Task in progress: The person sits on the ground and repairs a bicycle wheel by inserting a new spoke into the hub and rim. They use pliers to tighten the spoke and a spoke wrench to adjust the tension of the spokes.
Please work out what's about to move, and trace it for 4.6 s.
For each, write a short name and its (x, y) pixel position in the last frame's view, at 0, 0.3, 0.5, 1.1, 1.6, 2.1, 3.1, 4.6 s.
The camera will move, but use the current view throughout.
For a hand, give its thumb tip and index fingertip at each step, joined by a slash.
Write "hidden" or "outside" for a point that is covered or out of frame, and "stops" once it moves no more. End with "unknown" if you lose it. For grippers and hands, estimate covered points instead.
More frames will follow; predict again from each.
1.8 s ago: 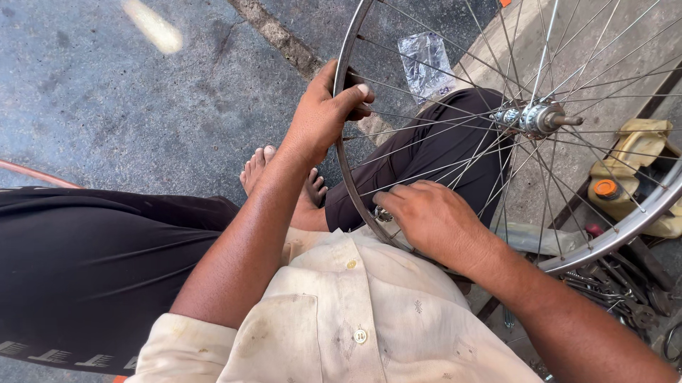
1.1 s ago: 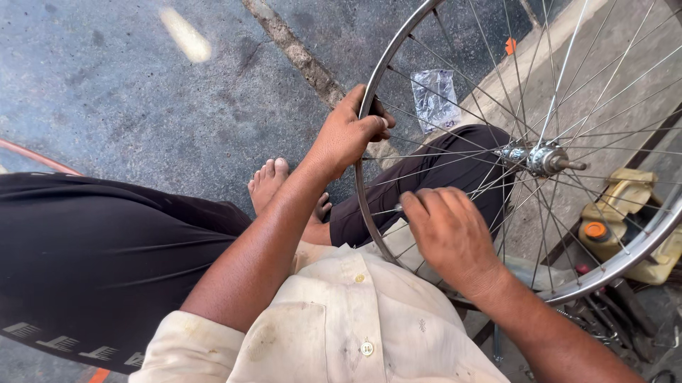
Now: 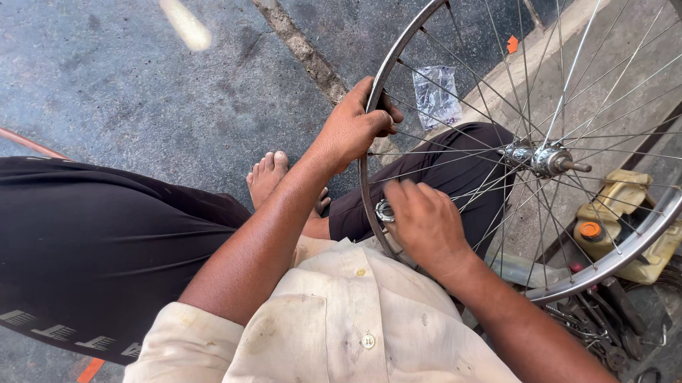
round silver spoke wrench: (386, 211) (387, 208) (387, 211) (387, 212) (384, 212) (383, 212) hidden (392, 185)
right hand: (386, 225)/(390, 189) (389, 230)/(393, 200) (392, 219)/(390, 191) (388, 227)/(391, 199) (384, 232)/(388, 199) (396, 215)/(393, 197) (386, 212)/(388, 204) (395, 189)/(394, 176)

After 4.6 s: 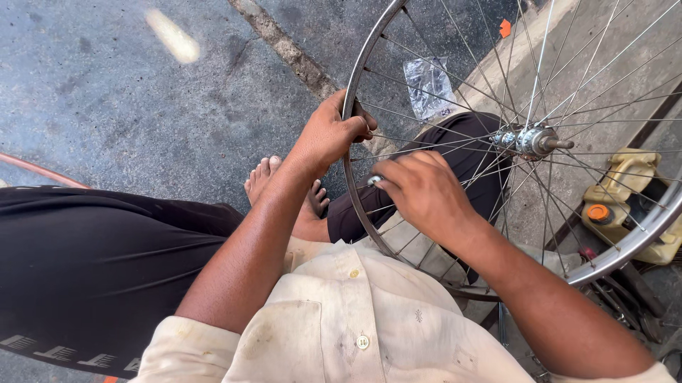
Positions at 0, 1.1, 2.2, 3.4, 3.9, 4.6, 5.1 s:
round silver spoke wrench: (376, 182) (376, 203) (379, 205) (378, 203) (377, 203) (382, 199) (387, 196)
left hand: (363, 122)/(366, 111) (374, 110)/(372, 107) (377, 113)/(375, 108) (377, 115)/(374, 111) (376, 113)/(374, 109) (377, 91)/(366, 94) (375, 100)/(365, 97)
right hand: (380, 186)/(378, 172) (384, 209)/(381, 188) (386, 215)/(384, 191) (385, 216)/(385, 191) (385, 212)/(376, 186) (395, 220)/(391, 213) (396, 198)/(392, 180)

